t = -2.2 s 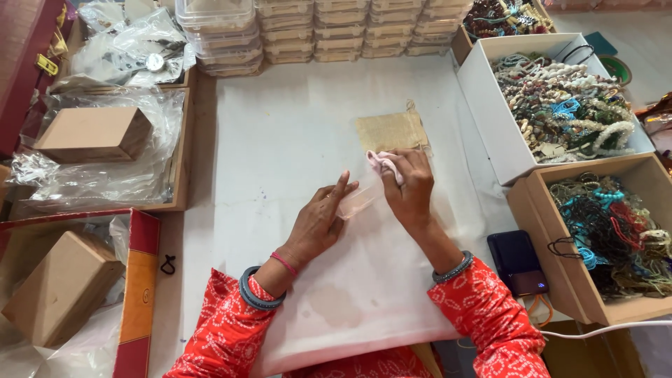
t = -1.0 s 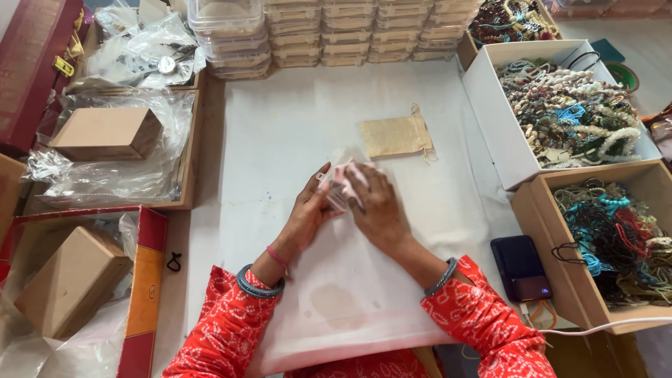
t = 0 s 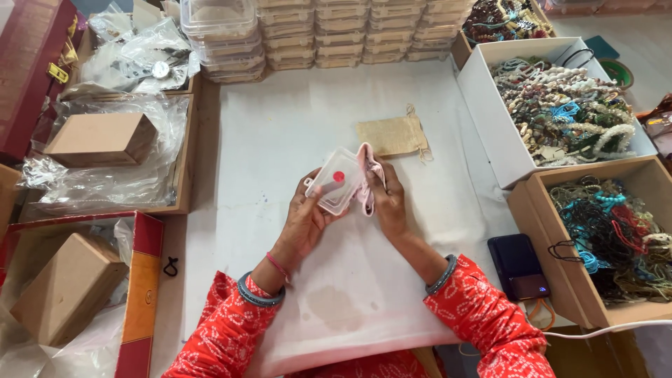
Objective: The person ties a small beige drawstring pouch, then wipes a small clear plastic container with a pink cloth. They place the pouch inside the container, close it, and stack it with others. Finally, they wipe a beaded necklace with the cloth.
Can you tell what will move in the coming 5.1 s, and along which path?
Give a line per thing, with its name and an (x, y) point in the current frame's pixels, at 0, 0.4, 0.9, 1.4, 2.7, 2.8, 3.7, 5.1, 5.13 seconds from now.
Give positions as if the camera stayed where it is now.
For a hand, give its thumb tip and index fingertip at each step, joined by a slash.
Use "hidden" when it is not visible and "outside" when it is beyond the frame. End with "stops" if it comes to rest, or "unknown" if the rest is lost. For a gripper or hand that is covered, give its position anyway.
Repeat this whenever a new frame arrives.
small clear plastic container: (336, 183) (336, 184) (330, 177) (321, 181) (335, 198) (329, 196) (315, 183) (331, 197) (331, 198)
pink cloth: (369, 176) (354, 184) (328, 201) (339, 205) (363, 188) (356, 191) (353, 181) (350, 181) (346, 183)
left hand: (322, 187)/(327, 171) (318, 189)/(327, 179) (315, 191)/(333, 174) (301, 182)/(338, 183) (331, 194)/(328, 178) (324, 189)/(330, 184) (298, 183)/(305, 174) (311, 186)/(338, 182) (313, 187)/(340, 182)
right hand: (370, 173)/(367, 157) (348, 194)/(360, 162) (333, 220)/(323, 198) (341, 213)/(333, 199) (355, 189)/(359, 168) (350, 194)/(355, 168) (352, 196)/(346, 171) (339, 201)/(343, 173) (337, 205)/(341, 177)

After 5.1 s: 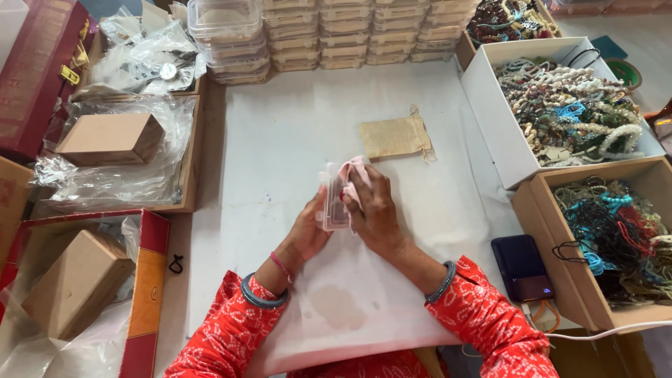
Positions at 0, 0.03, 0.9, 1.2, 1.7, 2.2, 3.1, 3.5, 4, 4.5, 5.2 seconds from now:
small clear plastic container: (336, 196) (336, 197) (345, 203) (330, 189) (335, 184) (324, 186) (339, 198) (350, 215) (352, 217) (339, 198) (319, 201)
pink cloth: (355, 181) (351, 182) (372, 188) (357, 193) (359, 196) (337, 195) (354, 188) (368, 183) (373, 193) (368, 187) (353, 216)
left hand: (316, 185)/(343, 182) (319, 186)/(345, 181) (329, 199)/(344, 189) (319, 187)/(321, 170) (320, 183)/(336, 180) (310, 185)/(325, 180) (319, 185)/(348, 174) (350, 225)/(355, 190) (346, 226)/(366, 207) (344, 203)/(343, 196) (300, 184)/(317, 183)
right hand: (344, 200)/(349, 172) (342, 204)/(346, 176) (358, 185)/(358, 174) (344, 198)/(352, 173) (338, 209)/(352, 181) (337, 220)/(331, 182) (344, 207)/(344, 182) (361, 198)/(361, 175) (374, 180)/(361, 177) (352, 199)/(359, 176) (337, 211)/(346, 198)

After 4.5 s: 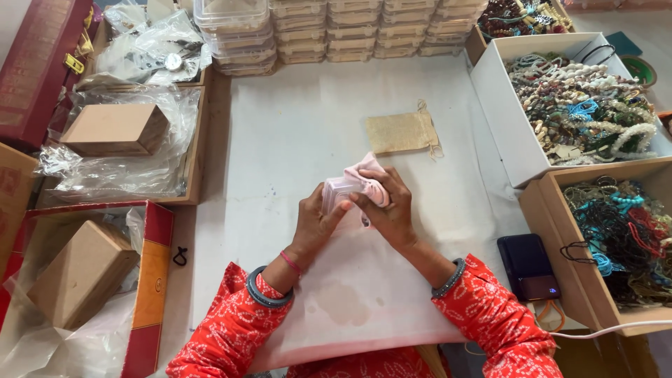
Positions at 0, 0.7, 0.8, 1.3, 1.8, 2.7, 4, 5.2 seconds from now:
small clear plastic container: (340, 192) (320, 195) (320, 195) (317, 194) (309, 192) (341, 175) (342, 188) (339, 183)
pink cloth: (370, 182) (354, 210) (355, 207) (345, 203) (333, 218) (366, 189) (482, 169) (476, 163)
left hand: (345, 198)/(344, 190) (301, 177)/(318, 177) (303, 176)/(314, 171) (296, 175)/(302, 167) (281, 177)/(291, 168) (319, 180)/(323, 167) (334, 191)/(323, 166) (306, 171)/(323, 162)
right hand: (353, 193)/(361, 170) (338, 205)/(347, 193) (341, 204)/(348, 191) (329, 219)/(337, 191) (325, 235)/(313, 210) (353, 199)/(355, 178) (362, 189)/(357, 178) (477, 178)/(470, 145)

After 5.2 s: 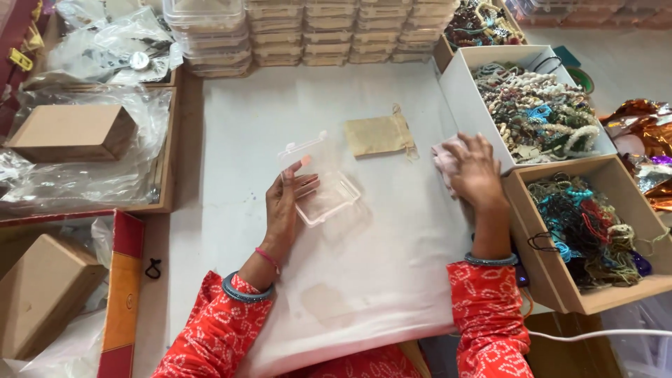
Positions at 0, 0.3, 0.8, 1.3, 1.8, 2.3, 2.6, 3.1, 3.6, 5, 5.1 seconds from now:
small clear plastic container: (320, 184) (318, 180) (321, 185) (321, 182) (328, 182) (329, 185) (330, 194) (345, 198) (330, 191) (339, 207) (339, 206)
pink cloth: (449, 163) (446, 164) (339, 177) (308, 213) (326, 191) (333, 216) (330, 238) (360, 233) (329, 236) (349, 175) (346, 175)
left hand: (288, 172)/(303, 164) (287, 170)/(300, 160) (300, 178)/(305, 160) (307, 181)/(317, 168) (315, 184)/(320, 167) (311, 184)/(320, 167) (317, 192)/(323, 170) (329, 206)/(337, 178) (318, 194)/(324, 171) (316, 188)/(333, 178) (316, 188)/(332, 178)
right hand: (449, 177)/(442, 146) (449, 188)/(445, 151) (349, 192)/(349, 162) (320, 218)/(304, 199) (331, 199)/(334, 167) (329, 212)/(320, 196) (332, 238)/(318, 223) (342, 215)/(346, 207) (329, 240)/(324, 224) (355, 183)/(349, 161) (352, 185)/(347, 162)

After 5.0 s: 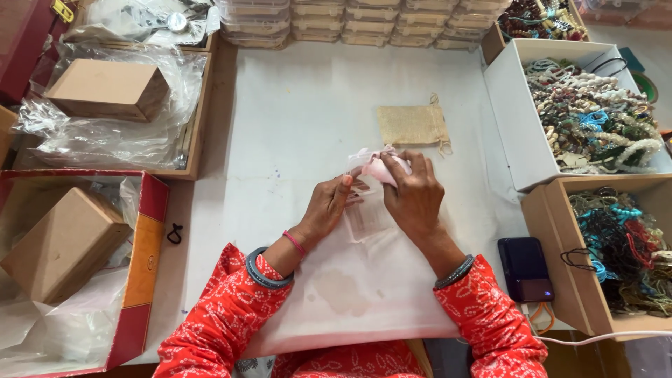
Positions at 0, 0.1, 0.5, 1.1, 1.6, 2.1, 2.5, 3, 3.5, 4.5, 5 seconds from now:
small clear plastic container: (369, 200) (368, 198) (361, 184) (367, 197) (351, 176) (356, 175) (370, 177) (375, 182) (376, 185) (379, 192) (365, 184)
pink cloth: (385, 168) (383, 168) (356, 198) (389, 168) (378, 173) (345, 205) (369, 191) (376, 220) (364, 228) (363, 224) (361, 233)
left hand: (348, 177)/(364, 168) (347, 177)/(364, 168) (339, 172)/(360, 171) (350, 179)/(360, 168) (329, 170)/(338, 155) (346, 174)/(346, 145) (359, 186)/(362, 158) (364, 196)/(370, 163) (357, 192)/(369, 160) (361, 195)/(373, 163) (354, 187)/(359, 160)
right hand: (388, 176)/(385, 152) (385, 178)/(383, 153) (367, 205)/(342, 190) (400, 181)/(383, 159) (390, 186)/(375, 161) (353, 208)/(341, 195) (373, 193)/(372, 176) (369, 218)/(363, 202) (370, 230)/(356, 210) (368, 225)/(362, 222) (367, 237)/(348, 215)

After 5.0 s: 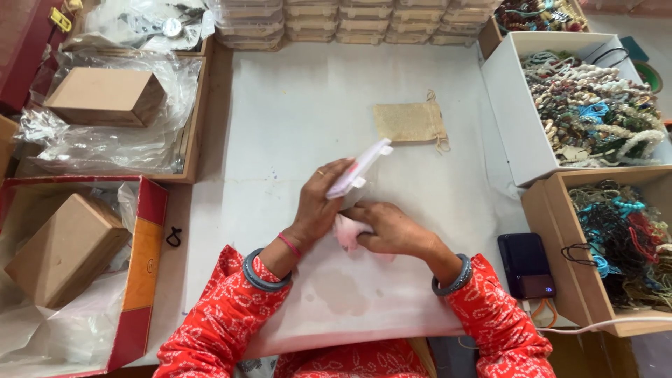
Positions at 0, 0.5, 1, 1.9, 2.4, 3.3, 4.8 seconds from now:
small clear plastic container: (358, 184) (330, 163) (332, 158) (321, 157) (321, 157) (321, 157) (337, 149)
pink cloth: (353, 232) (480, 155) (492, 171) stops
beige drawstring pouch: (410, 122) (410, 122) (410, 122) (401, 181) (389, 190) (372, 200) (401, 158)
left hand: (348, 187)/(352, 159) (310, 149)/(295, 132) (322, 160)/(278, 123) (370, 206)/(359, 164) (371, 201)/(361, 161) (348, 191)/(366, 178) (312, 172)/(314, 169)
right hand: (362, 237)/(343, 215) (468, 165)/(480, 140) (431, 127)/(453, 116) (420, 172)/(423, 162) (402, 179)/(406, 170) (390, 196)/(386, 187) (418, 160)/(420, 148)

